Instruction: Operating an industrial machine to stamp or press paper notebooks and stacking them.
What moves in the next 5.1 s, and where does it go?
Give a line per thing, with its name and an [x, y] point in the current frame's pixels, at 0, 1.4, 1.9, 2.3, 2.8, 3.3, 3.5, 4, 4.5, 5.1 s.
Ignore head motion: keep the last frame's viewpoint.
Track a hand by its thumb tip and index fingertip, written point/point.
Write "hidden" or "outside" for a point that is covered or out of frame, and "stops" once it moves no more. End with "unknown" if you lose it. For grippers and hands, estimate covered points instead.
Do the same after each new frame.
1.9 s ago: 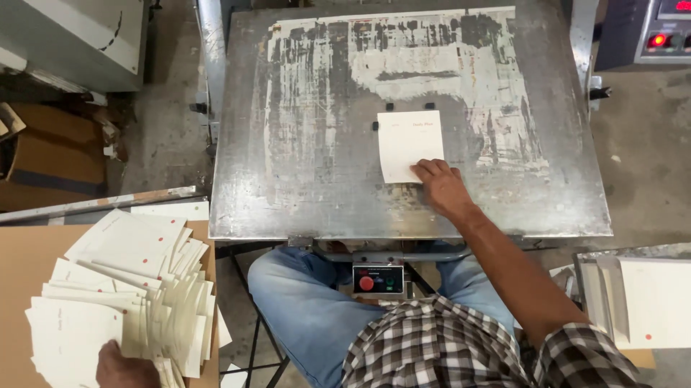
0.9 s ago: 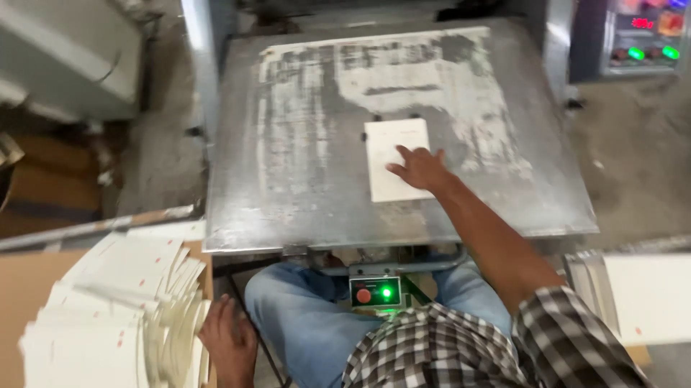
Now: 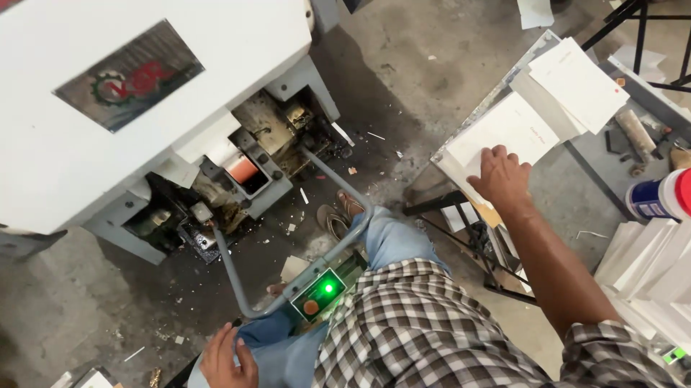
white printed paper sheet: hidden [228, 175] [211, 217] outside outside outside stops
white printed paper sheet: [505, 138] [517, 136] [326, 136] [255, 174] [248, 171] [251, 178] [255, 180] [236, 169] stops
white printed paper sheet: hidden hidden [506, 155] [506, 155] [506, 155] [506, 155] [506, 155] [506, 155] [493, 138] [495, 140]
left hand: [240, 341]/[235, 330] [285, 202]/[253, 176] [238, 223]/[237, 209] outside outside outside outside [189, 387]/[175, 380] [205, 368]/[192, 364] [207, 377]/[199, 370]
right hand: [469, 182]/[487, 157] [539, 139]/[534, 137] [371, 155]/[359, 142] [299, 193]/[277, 186] [291, 191]/[271, 185] [278, 215]/[268, 183] [255, 196]/[257, 170] [356, 167]/[355, 156] [463, 182]/[477, 155] [475, 179]/[485, 156]

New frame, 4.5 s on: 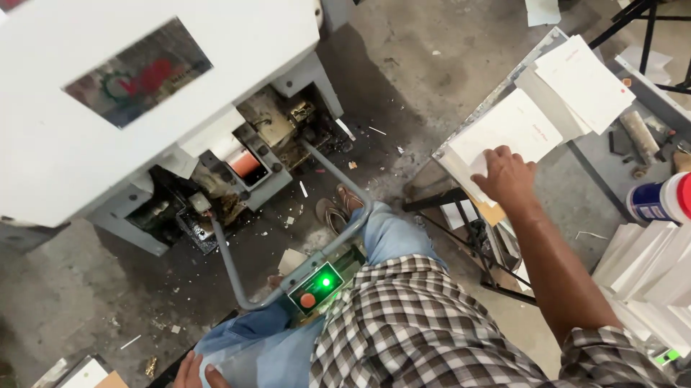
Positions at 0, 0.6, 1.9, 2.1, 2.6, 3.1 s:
white printed paper sheet: [505, 137] [507, 139] [309, 195] [309, 205] [309, 196] [353, 193]
left hand: [210, 358]/[197, 354] [214, 367]/[206, 359] [261, 230]/[262, 219] [266, 235]/[266, 220] [271, 235]/[270, 225] [300, 232]/[298, 219]
right hand: [473, 180]/[488, 154] [485, 178]/[495, 155] [352, 170]/[341, 167] [339, 176]/[330, 173] [347, 177]/[341, 173] [389, 199]/[381, 195]

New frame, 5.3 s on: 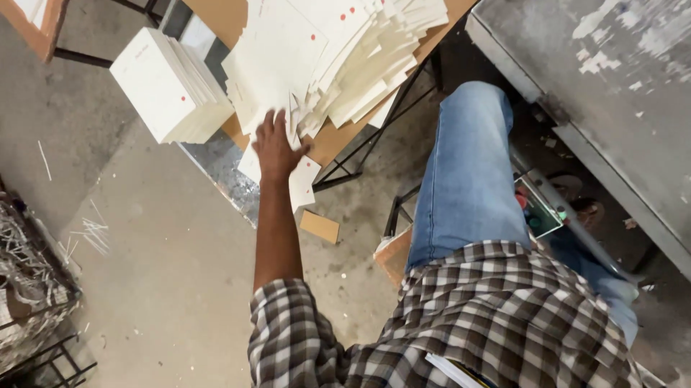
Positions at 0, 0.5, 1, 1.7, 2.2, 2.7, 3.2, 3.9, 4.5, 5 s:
left hand: [310, 147]/[285, 110] [308, 197]/[289, 159] [312, 170]/[299, 148] [505, 253]/[521, 248] [487, 281]/[492, 270] [489, 277]/[491, 272] [487, 273]/[492, 272] [485, 276]/[485, 270] [499, 257]/[503, 252] [512, 266]/[527, 256]

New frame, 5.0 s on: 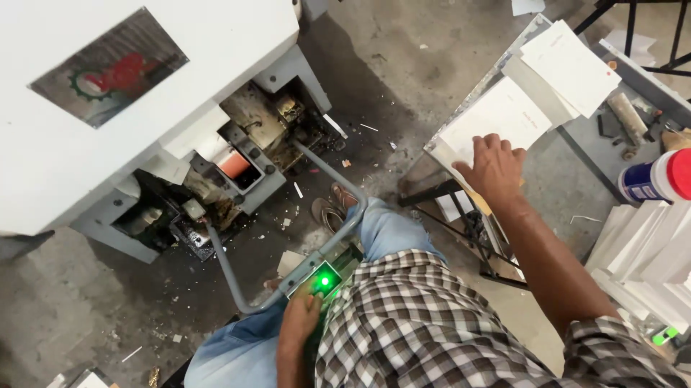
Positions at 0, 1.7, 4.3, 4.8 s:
white printed paper sheet: [498, 124] [517, 68] hidden hidden
white printed paper sheet: hidden [507, 137] [498, 121] [497, 126]
left hand: [320, 296]/[314, 278] [262, 202]/[259, 189] unknown
right hand: [454, 163]/[471, 142] [539, 95]/[532, 103] [454, 159]/[472, 137] [481, 174]/[486, 148]

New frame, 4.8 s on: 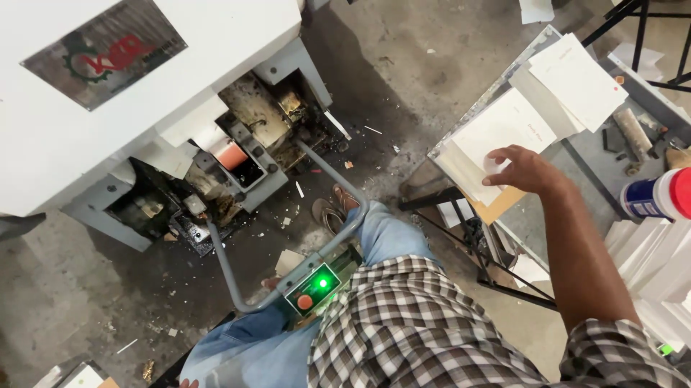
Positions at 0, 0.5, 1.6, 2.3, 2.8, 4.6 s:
white printed paper sheet: hidden hidden [219, 182] outside outside hidden
white printed paper sheet: [503, 135] [503, 139] hidden [253, 178] [243, 174] hidden
white printed paper sheet: hidden hidden [496, 168] [496, 168] [496, 168] [501, 135]

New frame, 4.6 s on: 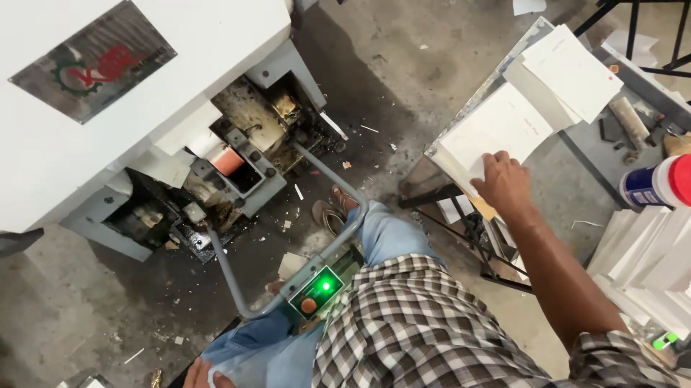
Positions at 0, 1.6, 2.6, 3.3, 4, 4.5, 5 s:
white printed paper sheet: hidden [218, 181] outside outside stops
white printed paper sheet: [496, 131] [489, 65] [227, 183] [227, 185] hidden hidden hidden
white printed paper sheet: hidden [504, 148] [504, 148] [504, 148] [504, 148] [497, 136] [499, 137]
left hand: [213, 367]/[200, 363] [261, 205]/[258, 187] outside outside unknown
right hand: [472, 184]/[488, 158] [511, 106]/[505, 103] [296, 189]/[271, 179] [278, 210]/[264, 174] [327, 171]/[323, 164] [475, 187]/[492, 163] [485, 184]/[490, 162]

